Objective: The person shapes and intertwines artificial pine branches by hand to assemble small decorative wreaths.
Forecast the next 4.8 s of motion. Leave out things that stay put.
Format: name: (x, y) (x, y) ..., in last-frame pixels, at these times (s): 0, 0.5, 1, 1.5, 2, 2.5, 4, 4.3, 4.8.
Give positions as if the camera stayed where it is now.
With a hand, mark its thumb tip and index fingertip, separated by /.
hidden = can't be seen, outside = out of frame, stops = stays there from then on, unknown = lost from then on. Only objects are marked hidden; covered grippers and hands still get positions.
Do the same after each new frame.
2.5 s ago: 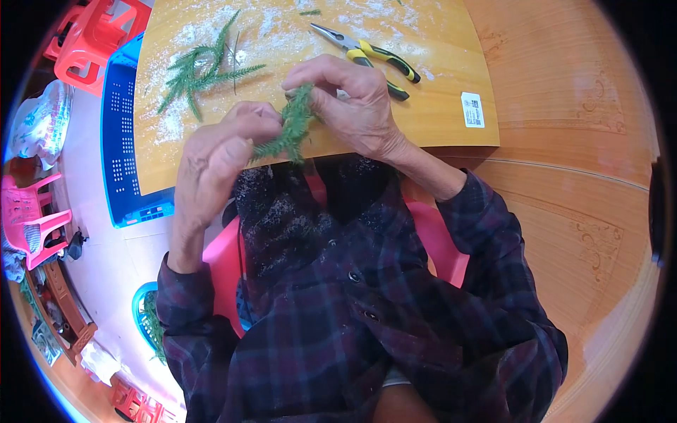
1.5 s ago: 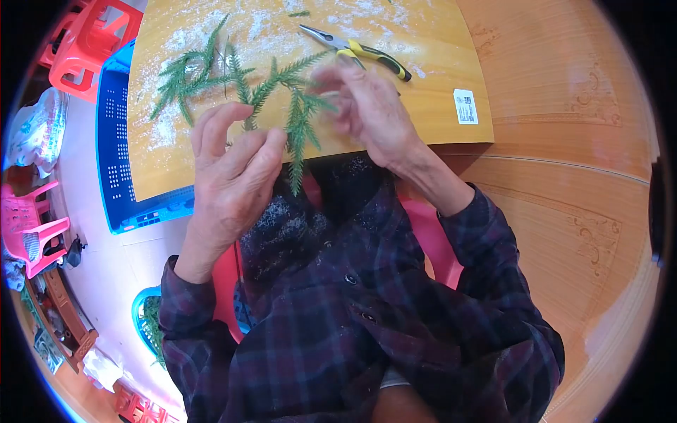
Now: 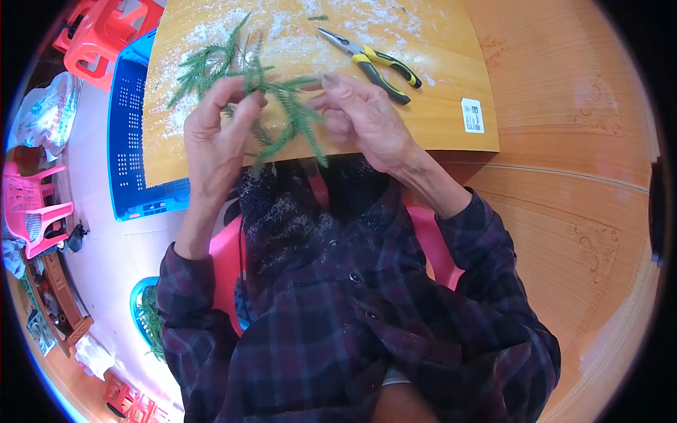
left hand: (259, 99)/(258, 89) (250, 91)/(248, 64) (264, 96)/(273, 87) (255, 89)/(262, 78) (267, 95)/(265, 76) (259, 96)/(260, 82) (259, 96)/(263, 96) (254, 100)/(261, 99) (268, 109)/(268, 97)
right hand: (329, 83)/(305, 95) (305, 115)/(295, 108) (314, 93)/(316, 94) (321, 80)/(312, 97) (302, 94)/(295, 97) (308, 94)/(291, 92) (305, 98)/(289, 100) (301, 86)/(303, 76) (296, 100)/(299, 101)

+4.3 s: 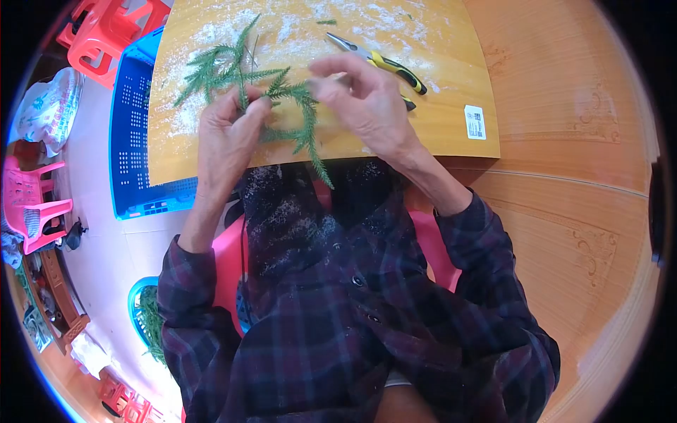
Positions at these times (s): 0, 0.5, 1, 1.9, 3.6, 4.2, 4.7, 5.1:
small artificial pine wreath: (280, 113) (293, 116) (296, 119) (288, 123) (269, 96) (279, 94) (275, 98) (301, 92)
left hand: (265, 102)/(271, 101) (279, 111)/(279, 99) (272, 112)/(275, 98) (269, 105)/(280, 99) (257, 105)/(234, 72) unknown
right hand: (314, 90)/(315, 80) (308, 103)/(309, 104) (310, 111)/(298, 114) (314, 107)/(297, 101) (291, 91)/(282, 90) (305, 80)/(297, 88) (298, 85)/(289, 91) (334, 96)/(318, 95)

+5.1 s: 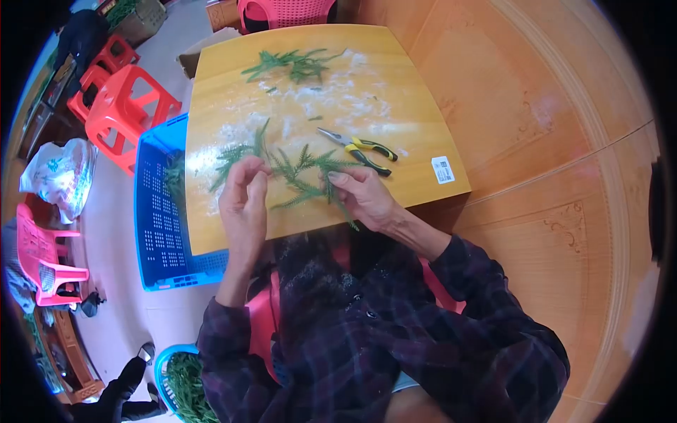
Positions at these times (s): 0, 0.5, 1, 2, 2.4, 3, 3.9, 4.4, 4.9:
small artificial pine wreath: (309, 178) (321, 169) (325, 176) (335, 184) (334, 185) (333, 187) (331, 193) (332, 190) (341, 184)
left hand: (263, 176)/(265, 165) (285, 159)/(293, 150) (317, 173)/(316, 162) (326, 176)/(328, 165) (328, 176)/(329, 166) (324, 181)/(326, 169) (31, 263)/(23, 237) unknown
right hand: (331, 178)/(320, 178) (345, 166)/(332, 166) (356, 165)/(342, 164) (352, 178)/(343, 188) (349, 180)/(342, 187) (351, 181)/(342, 186) (347, 186)/(341, 186) (349, 183)/(343, 187) (354, 176)/(352, 192)

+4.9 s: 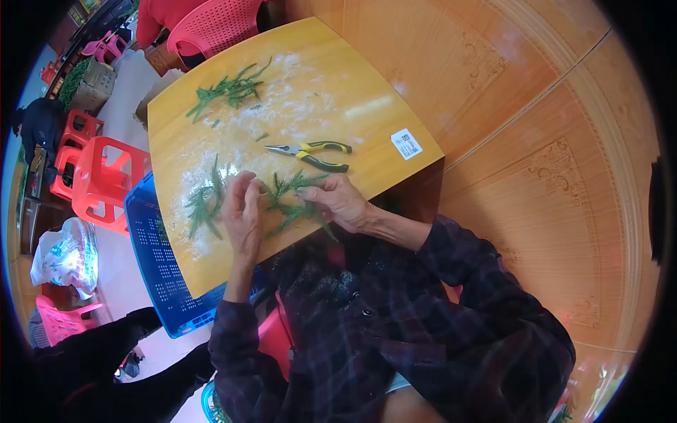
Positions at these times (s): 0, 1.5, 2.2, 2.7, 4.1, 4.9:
left hand: (252, 184)/(254, 174) (256, 190)/(253, 178) (455, 378)/(484, 182) (532, 133)/(498, 97) (360, 12)/(466, 112) (343, 219)/(369, 215)
right hand: (302, 188)/(307, 203) (303, 191)/(301, 201) (302, 190)/(299, 201) (300, 193)/(297, 203) (299, 194)/(292, 192) (298, 192)/(290, 191)

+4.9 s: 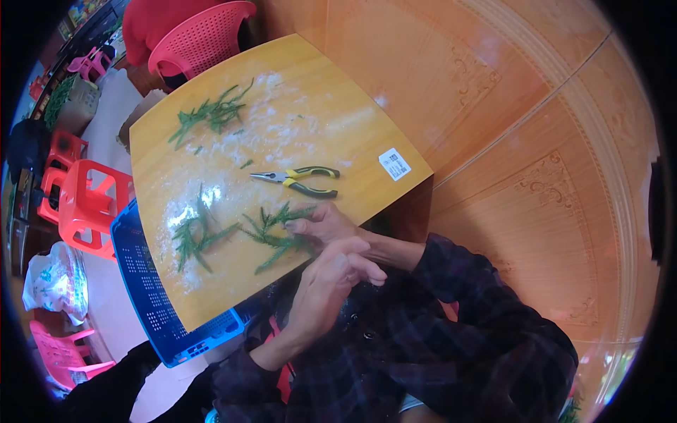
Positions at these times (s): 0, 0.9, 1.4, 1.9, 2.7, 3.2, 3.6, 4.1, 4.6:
left hand: (338, 255)/(364, 247) (333, 253)/(349, 248) (331, 251)/(349, 249) unknown

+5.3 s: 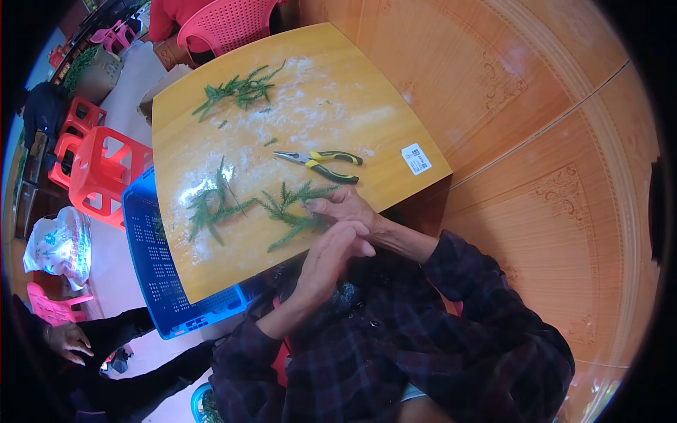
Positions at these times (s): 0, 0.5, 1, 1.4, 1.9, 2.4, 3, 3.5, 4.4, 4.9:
small artificial pine wreath: (293, 209) (291, 207) (295, 210) (287, 217) (298, 220) (299, 223) (300, 222) (298, 225) (298, 217) (299, 224)
left hand: (348, 232)/(365, 231) (330, 235)/(344, 237) (261, 211)/(252, 193) (270, 211)/(275, 207) (285, 218)/(284, 208) (290, 221)/(288, 207) (288, 221)/(284, 203) (289, 224)/(289, 213) (283, 218)/(281, 204) (286, 222)/(287, 210)
right hand: (309, 200)/(314, 214) (314, 198)/(306, 204) (313, 197)/(303, 206) (312, 198)/(298, 205) (313, 207)/(305, 215) (309, 215)/(305, 224) (311, 210)/(305, 220) (311, 217)/(304, 222) (314, 207)/(304, 212) (310, 218)/(300, 222)

